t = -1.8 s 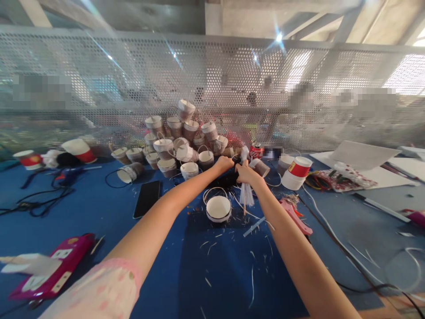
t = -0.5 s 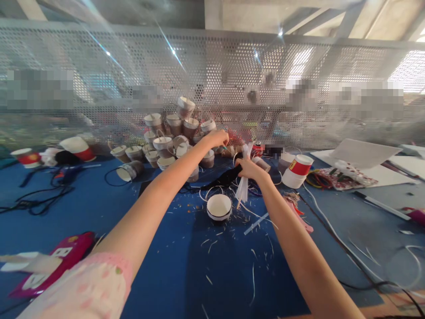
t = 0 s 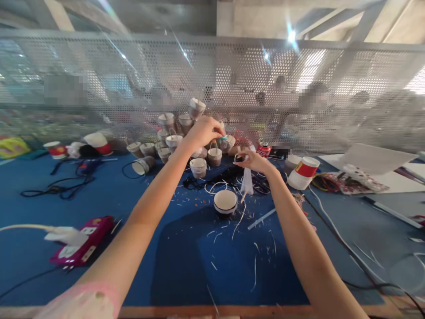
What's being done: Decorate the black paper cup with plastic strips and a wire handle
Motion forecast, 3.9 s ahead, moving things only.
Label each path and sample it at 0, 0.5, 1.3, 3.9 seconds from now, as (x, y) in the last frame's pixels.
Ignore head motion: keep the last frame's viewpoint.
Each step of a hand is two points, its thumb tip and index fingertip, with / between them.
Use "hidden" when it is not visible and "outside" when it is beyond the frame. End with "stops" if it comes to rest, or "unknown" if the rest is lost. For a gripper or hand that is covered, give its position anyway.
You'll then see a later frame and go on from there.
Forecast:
small teal plastic piece: (224, 138) (218, 154) (217, 162) (213, 171)
left hand: (222, 137)/(223, 137) (217, 160)/(219, 158) (217, 163)/(220, 159) (217, 174)/(212, 177)
right hand: (236, 164)/(235, 156) (230, 139)/(228, 150) (227, 144)/(226, 155) unknown

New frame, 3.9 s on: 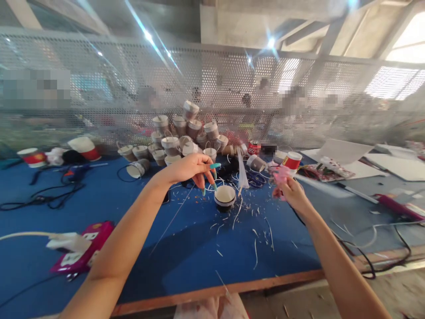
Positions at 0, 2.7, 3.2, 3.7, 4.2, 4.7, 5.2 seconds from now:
small teal plastic piece: (214, 167) (218, 165) (219, 166) (215, 161) (236, 169) (235, 170) (196, 178)
thin metal wire: (181, 206) (191, 205) (192, 203) (186, 216) (237, 216) (243, 192) (241, 169)
pink hot glue gun: hidden (261, 148) (260, 149) (274, 151) (277, 195) (285, 204) (285, 204)
left hand: (218, 168)/(213, 173) (221, 165)/(216, 173) (221, 165)/(217, 173) (217, 163)/(213, 171) (237, 169)/(240, 176) (236, 170)/(236, 176) (199, 188)/(198, 179)

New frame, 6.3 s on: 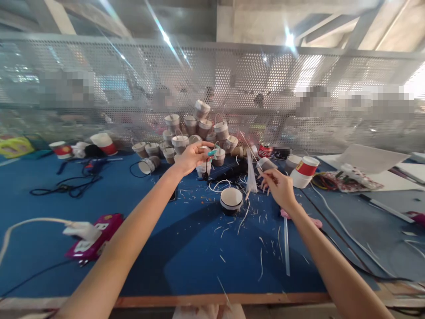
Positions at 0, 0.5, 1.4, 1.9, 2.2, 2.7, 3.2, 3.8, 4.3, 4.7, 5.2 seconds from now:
small teal plastic piece: (212, 153) (218, 164) (221, 166) (220, 167) (220, 167) (220, 168) (219, 167) (219, 167) stops
thin metal wire: (252, 153) (252, 164) (237, 169) stops
left hand: (214, 154)/(213, 147) (216, 163)/(217, 155) (218, 165)/(221, 159) (218, 165)/(221, 159) (218, 166)/(222, 159) (217, 167)/(221, 155) (216, 166)/(221, 152) (217, 166)/(223, 153) (216, 166)/(218, 145) (219, 166)/(218, 162) (221, 168)/(219, 163)
right hand: (262, 174)/(261, 176) (262, 177)/(260, 178) (257, 182)/(252, 181) (256, 182)/(252, 183) (256, 182)/(252, 183) (255, 182)/(252, 183) (255, 182)/(251, 183) (254, 182)/(251, 184) (255, 182)/(251, 183) stops

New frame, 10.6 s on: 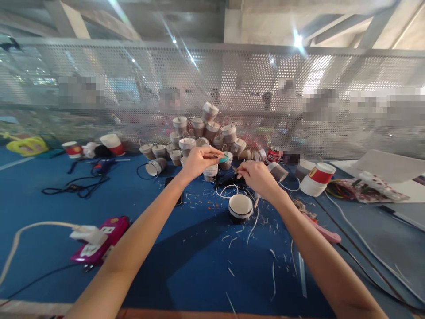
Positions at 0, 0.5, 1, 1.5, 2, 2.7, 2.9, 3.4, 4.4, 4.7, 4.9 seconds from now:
thin metal wire: (232, 167) (234, 167) (236, 166) (237, 165) (235, 168) (238, 166) (239, 169) (242, 171) stops
left hand: (223, 161)/(224, 155) (226, 164)/(224, 158) (229, 162)/(224, 155) (229, 161)/(224, 156) (227, 162)/(224, 154) (226, 162)/(222, 156) (225, 161)/(221, 155) (225, 163)/(220, 157) (221, 158)/(209, 148) stops
right hand: (240, 171)/(237, 175) (242, 169)/(242, 173) (243, 167)/(242, 170) (242, 167)/(242, 170) (243, 171)/(241, 173) (243, 167)/(244, 171) (242, 170)/(243, 172) (246, 170)/(247, 173) (247, 169)/(249, 173) (245, 172)/(244, 173) (247, 173)/(246, 174)

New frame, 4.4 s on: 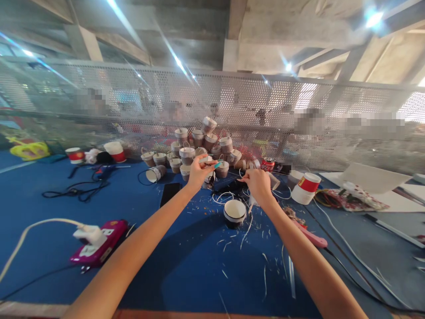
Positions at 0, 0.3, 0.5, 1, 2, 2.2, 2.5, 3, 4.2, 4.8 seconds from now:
small teal plastic piece: (218, 165) (217, 165) (219, 167) (217, 169) (223, 180) (225, 179) (225, 178) (223, 176) stops
thin metal wire: (238, 180) (236, 180) (238, 181) (233, 184) (229, 189) (231, 188) (232, 187) (232, 185) stops
left hand: (218, 166)/(208, 157) (218, 166)/(207, 155) (220, 168)/(208, 156) (216, 170)/(206, 162) (222, 181)/(213, 175) (225, 180)/(215, 170) (226, 179)/(215, 172) (223, 176)/(211, 167) (224, 174)/(217, 168) (223, 175)/(218, 170)
right hand: (242, 176)/(244, 180) (240, 179)/(239, 180) (242, 180)/(241, 182) (236, 180)/(239, 183) (232, 188)/(233, 191) (235, 188)/(234, 188) (234, 185)/(237, 187) (237, 186)/(236, 187) (239, 182)/(237, 185) (235, 182)/(237, 184)

